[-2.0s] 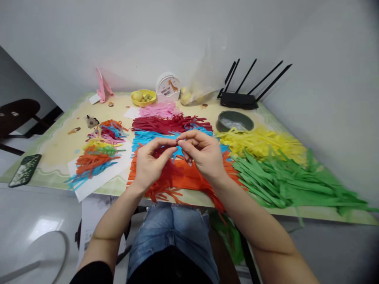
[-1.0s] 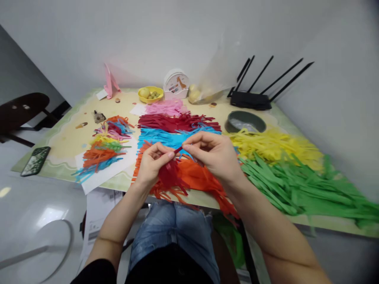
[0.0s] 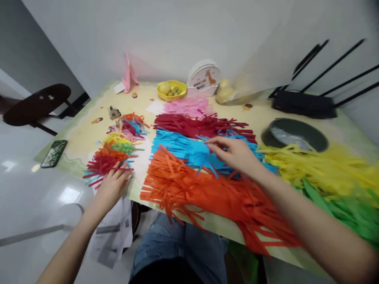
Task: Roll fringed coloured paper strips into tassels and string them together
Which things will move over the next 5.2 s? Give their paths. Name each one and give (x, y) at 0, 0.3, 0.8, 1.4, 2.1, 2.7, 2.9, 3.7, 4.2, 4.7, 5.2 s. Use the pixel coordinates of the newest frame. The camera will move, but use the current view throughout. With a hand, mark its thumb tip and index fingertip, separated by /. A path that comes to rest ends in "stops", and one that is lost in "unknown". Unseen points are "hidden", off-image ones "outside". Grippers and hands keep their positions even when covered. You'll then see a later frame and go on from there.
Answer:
pink fringed paper strip: (187, 107) (187, 107) (195, 100) (194, 100) outside (211, 145) (237, 156) (317, 234) (314, 235) (306, 217) (321, 236)
left hand: (126, 179)/(132, 173) (149, 161)/(148, 161) (189, 107)/(190, 109) (190, 97)/(186, 102) outside (201, 138)/(190, 140) (222, 161)/(211, 155) (224, 210)/(234, 211) (251, 198)/(231, 197) (249, 192)/(222, 186) (234, 193)/(255, 190)
right hand: (208, 146)/(204, 146) (201, 115)/(200, 115) (198, 109)/(198, 111) (194, 117)/(192, 113) (192, 108)/(192, 108) (215, 144)/(212, 143) (259, 163)/(258, 166) outside/(318, 217) (358, 251)/(314, 191) (315, 214)/(334, 230) (354, 233)/(344, 228)

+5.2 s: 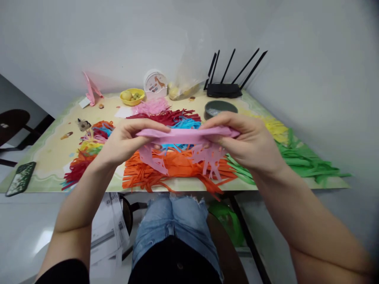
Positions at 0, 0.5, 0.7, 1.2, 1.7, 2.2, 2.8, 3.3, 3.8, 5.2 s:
pink fringed paper strip: (185, 136) (181, 137) (180, 139) (180, 144) (178, 141) (176, 143) (179, 145) (176, 143) (173, 149) (152, 118)
left hand: (158, 137)/(167, 132) (154, 141)/(161, 147) (155, 143)/(163, 148) (170, 148)/(170, 140) (163, 142)/(168, 138) (158, 147)/(164, 152) (171, 147)/(170, 150) (163, 147)/(167, 147) (166, 149)/(169, 149) (137, 102)/(143, 104)
right hand: (206, 136)/(198, 133) (202, 137)/(199, 141) (201, 137)/(200, 142) (196, 146)/(192, 139) (194, 142)/(190, 138) (194, 145)/(190, 146) (194, 145)/(190, 145) (193, 147)/(188, 145) (193, 151)/(180, 156) (181, 100)/(178, 102)

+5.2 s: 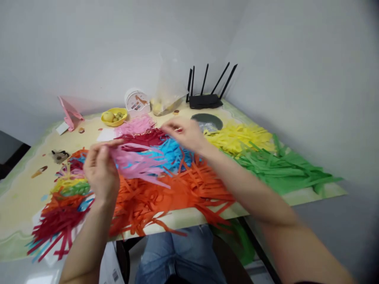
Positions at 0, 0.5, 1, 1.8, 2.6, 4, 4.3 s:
pink fringed paper strip: (129, 160) (128, 174) (127, 178) (139, 182) (137, 200) (134, 212) (139, 215)
left hand: (108, 144)/(116, 145) (121, 156)/(125, 161) (124, 161)/(128, 164) (149, 161)/(152, 160) (143, 174)/(145, 173) (146, 186)/(144, 192) (145, 185)/(143, 187)

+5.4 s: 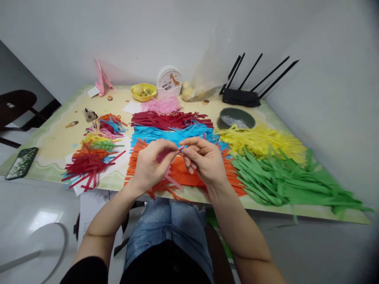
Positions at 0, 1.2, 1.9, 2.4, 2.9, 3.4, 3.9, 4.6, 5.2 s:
pink fringed paper strip: (166, 159) (168, 171) (114, 181) (75, 169) (76, 165) stops
yellow fringed paper strip: (262, 141) (262, 141) (262, 141) (262, 141) (262, 141) (262, 141) (262, 141) (271, 137) (273, 135)
left hand: (177, 152)/(178, 152) (185, 155)/(183, 157) (94, 173)/(95, 171) (100, 172)/(105, 168) unknown
right hand: (181, 149)/(179, 148) (179, 151)/(177, 153) (174, 163)/(173, 148) (188, 178)/(184, 171) (302, 173)/(293, 172) (272, 151)/(270, 151) (274, 148)/(265, 144) (272, 145)/(274, 144) (286, 148)/(276, 142)

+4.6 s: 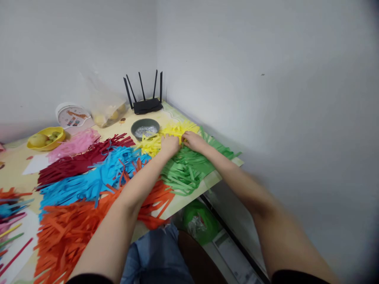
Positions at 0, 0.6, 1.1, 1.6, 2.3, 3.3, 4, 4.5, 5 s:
yellow fringed paper strip: (179, 136) (177, 136) (153, 118) (59, 126) (85, 189) (93, 211) (100, 200) (95, 203) (98, 206)
left hand: (180, 144)/(176, 141) (175, 136)/(175, 136) (136, 102)/(135, 105) (19, 144)/(5, 153) (8, 258)/(26, 241) outside (40, 251)/(37, 256) (0, 274)/(16, 268) (30, 264)/(34, 241)
right hand: (181, 143)/(182, 142) (186, 144)/(180, 142) (176, 152)/(178, 147) (161, 145)/(163, 141) (24, 246)/(49, 226) (84, 235)/(71, 254) (71, 236)/(89, 228) (81, 227)/(67, 248) (73, 242)/(69, 249)

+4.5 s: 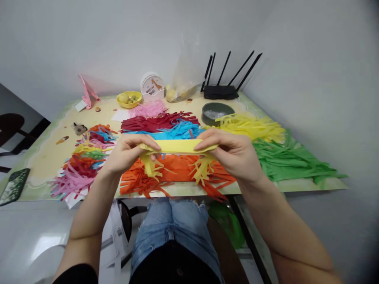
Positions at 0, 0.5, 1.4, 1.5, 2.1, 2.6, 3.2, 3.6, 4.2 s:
yellow fringed paper strip: (178, 146) (177, 149) (177, 145) (176, 145) (176, 155) (174, 149) (172, 148) (174, 156) (172, 153)
left hand: (154, 148)/(159, 150) (165, 153)/(161, 143) (160, 146)/(167, 144) (158, 147)/(165, 151) (171, 157)/(166, 164) (163, 152)/(170, 149) (156, 154)/(160, 158) (159, 158)/(162, 163) (163, 152)/(164, 155)
right hand: (203, 145)/(195, 152) (198, 150)/(191, 155) (195, 148)/(188, 145) (197, 150)/(188, 149) (194, 158)/(182, 155) (187, 151)/(182, 148) (188, 150)/(185, 153) (197, 156)/(187, 165) (185, 162)/(174, 153)

